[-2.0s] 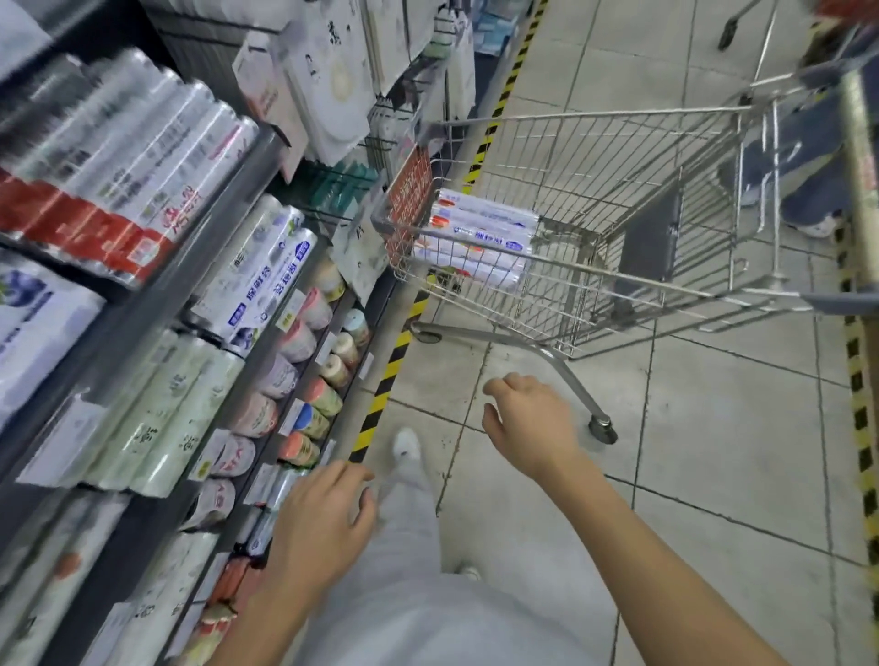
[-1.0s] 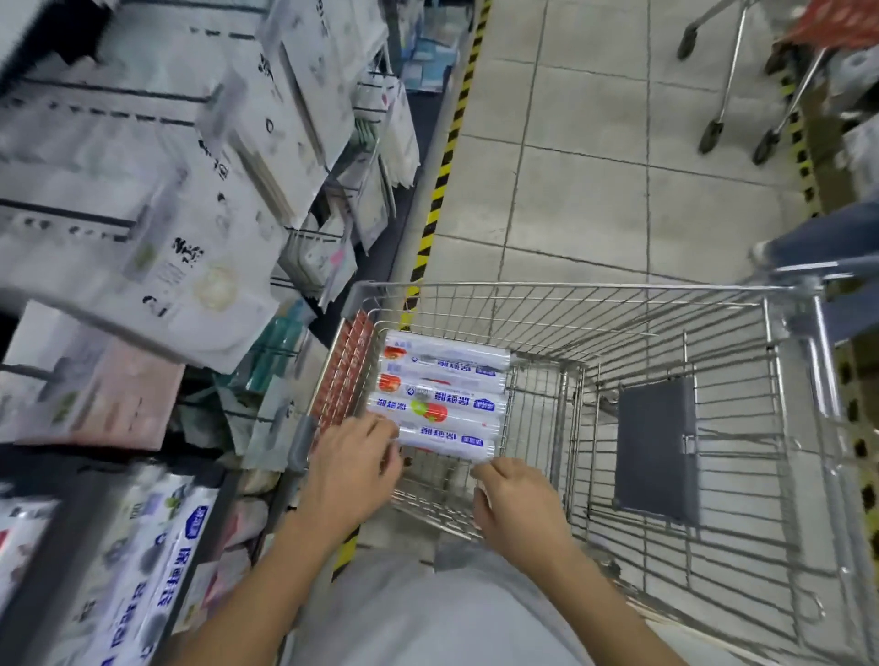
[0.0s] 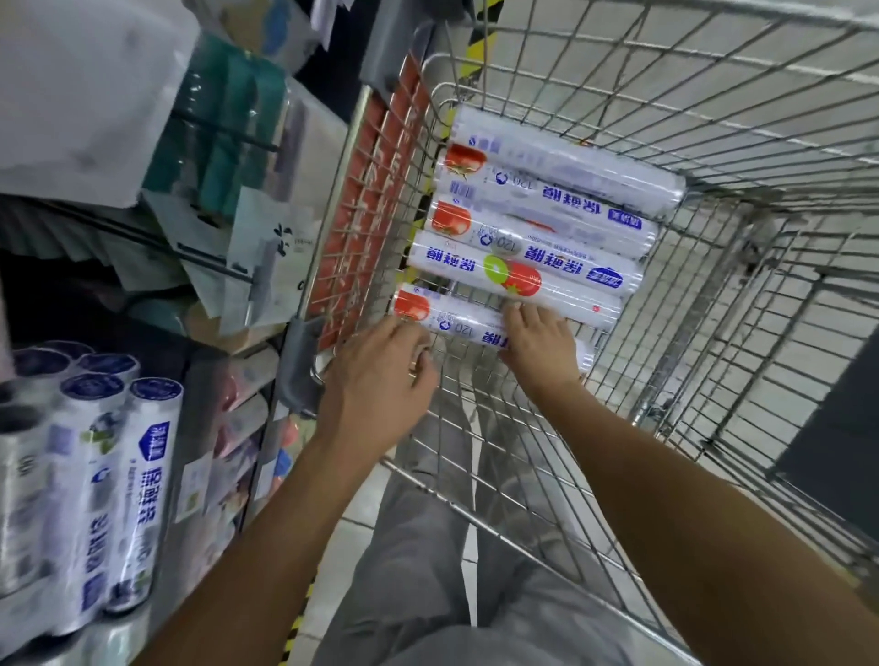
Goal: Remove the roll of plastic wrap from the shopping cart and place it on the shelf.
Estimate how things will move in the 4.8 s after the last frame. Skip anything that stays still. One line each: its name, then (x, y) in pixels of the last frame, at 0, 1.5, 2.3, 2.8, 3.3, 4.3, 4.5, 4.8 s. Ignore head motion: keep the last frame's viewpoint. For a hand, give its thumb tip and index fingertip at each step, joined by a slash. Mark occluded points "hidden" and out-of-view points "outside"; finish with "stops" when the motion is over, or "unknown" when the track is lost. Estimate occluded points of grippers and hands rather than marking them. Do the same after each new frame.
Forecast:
plastic wrap roll with tomato print: (483, 327) (356, 343) outside hidden outside outside outside outside
plastic wrap roll with kiwi and red fruit print: (515, 279) (479, 310) hidden hidden hidden outside hidden hidden
left hand: (425, 351)/(424, 342) (356, 267)/(396, 300) unknown
right hand: (508, 352)/(516, 304) (483, 336)/(496, 304) unknown

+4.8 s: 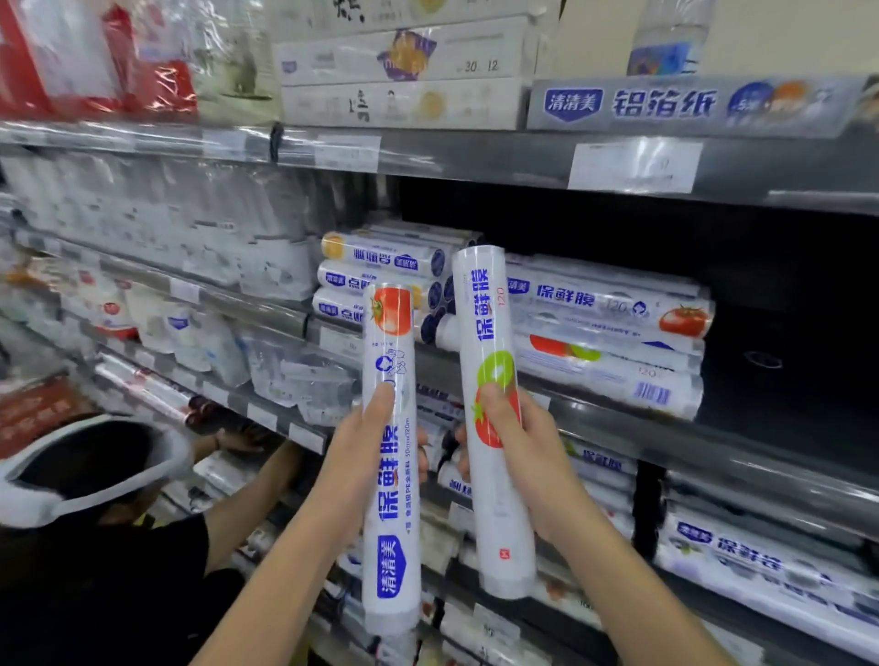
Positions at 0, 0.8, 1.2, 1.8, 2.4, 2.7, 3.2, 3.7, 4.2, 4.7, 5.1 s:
plastic wrap roll with tomato print: (390, 457) (410, 384) (420, 386) (447, 371) (493, 314) (556, 301) (560, 323) (562, 324) (559, 321) (559, 321) hidden
plastic wrap roll with kiwi and red fruit print: (493, 419) (577, 296) (574, 304) (567, 294) (567, 294) (567, 294) (567, 294) (567, 294) (567, 294) hidden hidden
left hand: (400, 379)/(417, 431) (404, 318)/(432, 362) (408, 320)/(440, 369) (428, 316)/(458, 328) (463, 304)/(478, 306) (486, 353)/(489, 333) (486, 357)/(489, 334) (482, 351)/(488, 334) (465, 493)/(471, 486) outside outside
right hand: (483, 386)/(473, 405) (539, 309)/(565, 273) (547, 313)/(558, 275) (461, 314)/(480, 287) (482, 334)/(490, 294) (544, 316)/(549, 271) (553, 330)/(552, 285) (564, 340)/(563, 296) (544, 506)/(549, 514) outside outside

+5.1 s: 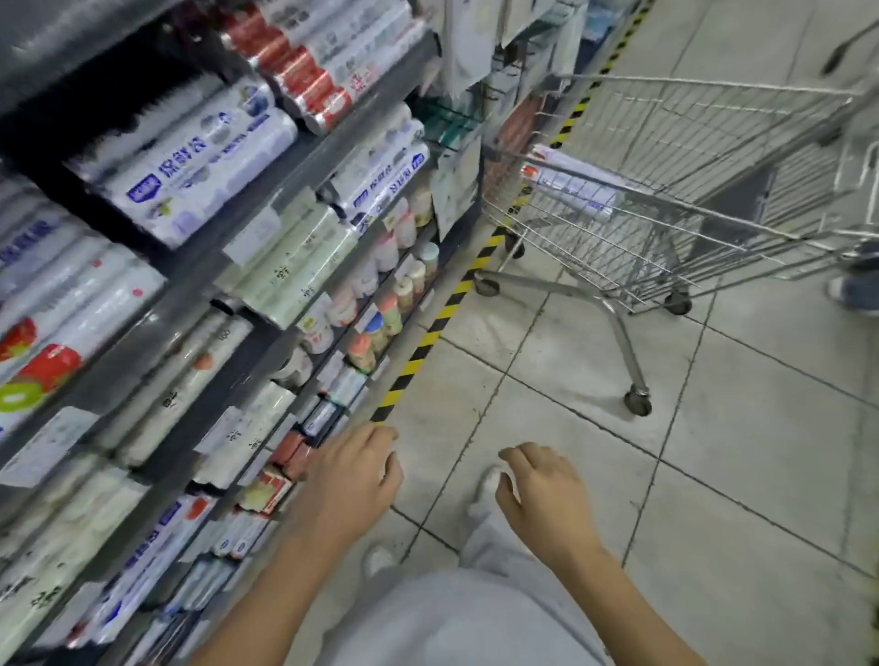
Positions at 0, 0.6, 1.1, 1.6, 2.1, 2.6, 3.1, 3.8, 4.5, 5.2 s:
plastic wrap roll with tomato print: (567, 189) (567, 189) (567, 189) (567, 189) (567, 189) (563, 191) (557, 199) (547, 143) (547, 130) (582, 24)
plastic wrap roll with tomato print: (573, 176) (573, 176) (573, 176) (573, 176) (573, 176) (573, 176) (573, 176) (573, 176) (565, 177) (641, 44)
left hand: (386, 459)/(390, 446) (518, 337)/(517, 336) (542, 184)/(534, 198) (579, 111)/(579, 112) (572, 129)/(569, 138) (529, 164)/(527, 167) (533, 175)/(531, 178) (557, 124)/(553, 148) (559, 110)/(551, 136) outside/(589, 23)
right hand: (510, 490)/(506, 470) (615, 310)/(614, 312) (607, 216)/(611, 215) (627, 159)/(623, 169) (611, 148)/(609, 156) (566, 200)/(572, 189) (562, 206)/(568, 201) (578, 160)/(581, 164) (565, 180)/(570, 182) (639, 24)/(637, 34)

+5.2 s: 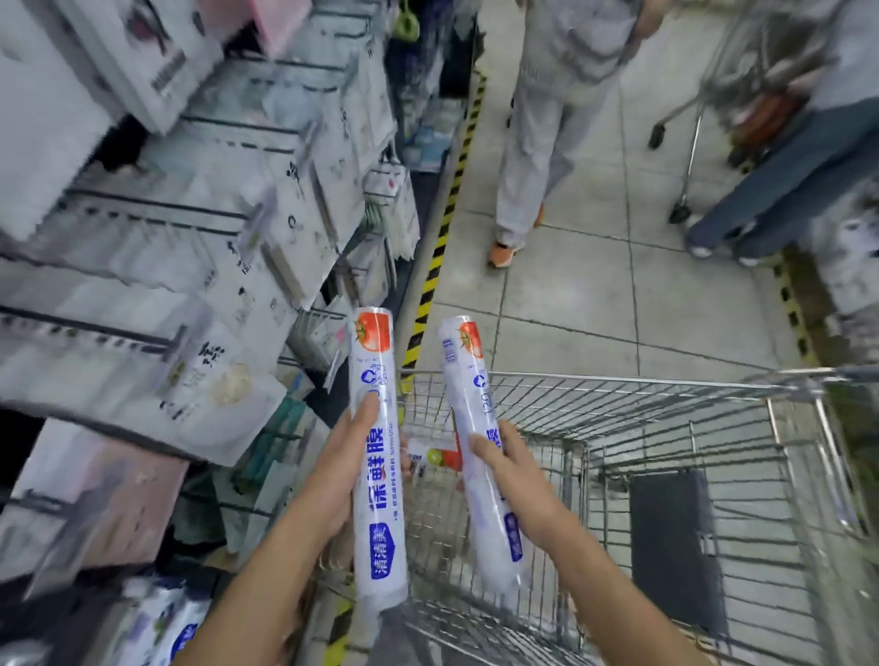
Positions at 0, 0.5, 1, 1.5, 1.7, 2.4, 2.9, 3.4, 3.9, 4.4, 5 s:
plastic wrap roll with tomato print: (376, 457) (377, 525) outside hidden hidden hidden hidden hidden hidden hidden hidden
plastic wrap roll with tomato print: (481, 453) (517, 469) outside hidden hidden hidden hidden hidden hidden hidden hidden
left hand: (384, 395)/(392, 417) (369, 455)/(377, 450) outside unknown
right hand: (468, 435)/(471, 427) (506, 430)/(473, 416) outside unknown

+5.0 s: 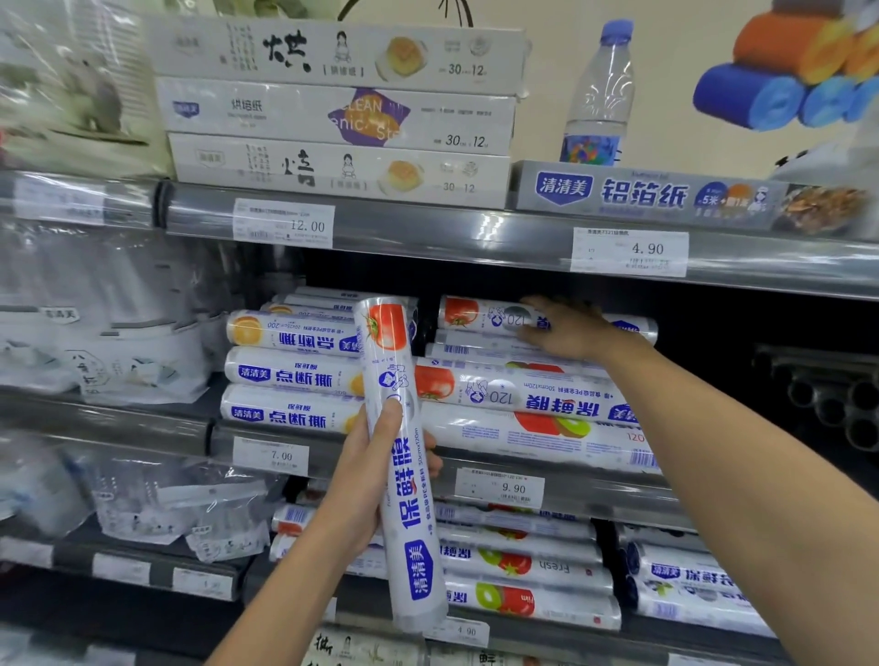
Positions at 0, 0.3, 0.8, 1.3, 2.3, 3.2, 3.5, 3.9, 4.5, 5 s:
plastic wrap roll with tomato print: (401, 464) (408, 450) (443, 434) (535, 344) (543, 337) hidden hidden hidden hidden hidden
left hand: (400, 401)/(410, 411) (407, 398)/(420, 396) (434, 395)/(440, 373) (477, 447)/(468, 406) (476, 446)/(471, 410) outside outside outside outside outside
right hand: (516, 328)/(523, 297) (472, 359)/(477, 329) (440, 463)/(456, 401) (541, 356)/(526, 306) (554, 346)/(542, 307) outside outside unknown

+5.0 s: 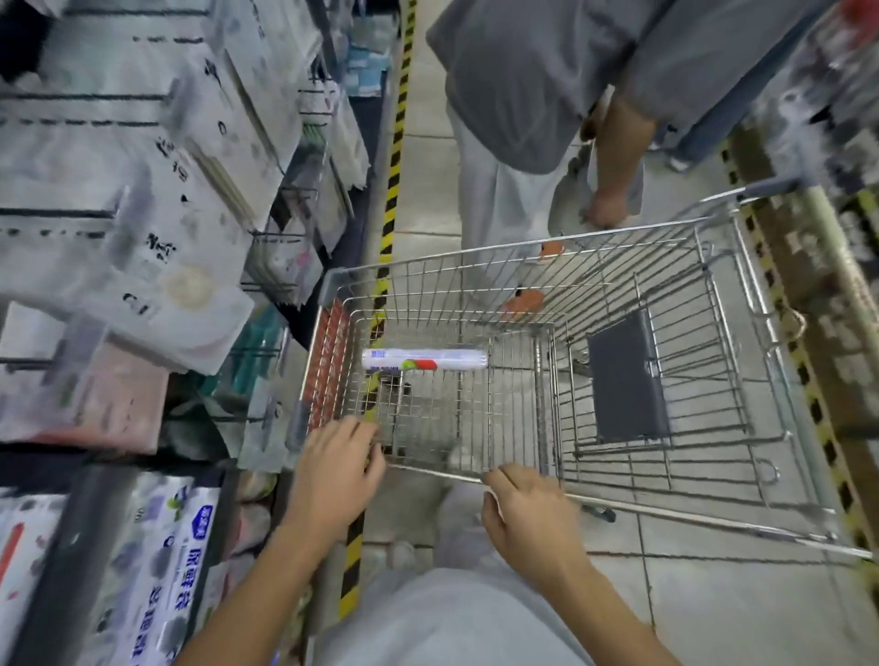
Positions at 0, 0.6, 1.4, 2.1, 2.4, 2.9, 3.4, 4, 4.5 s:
plastic wrap roll with tomato print: (424, 360) (424, 360) (421, 363) (418, 371) (416, 368) (373, 386) outside hidden hidden
left hand: (373, 451)/(376, 442) (345, 374)/(335, 359) (331, 364)/(324, 364) (328, 367)/(323, 365) (301, 379)/(300, 378) (274, 481)/(274, 478) outside unknown
right hand: (491, 508)/(491, 502) (445, 361)/(448, 360) (411, 367)/(418, 354) (400, 373)/(411, 363) (389, 366)/(402, 352) (336, 396)/(351, 385) outside unknown

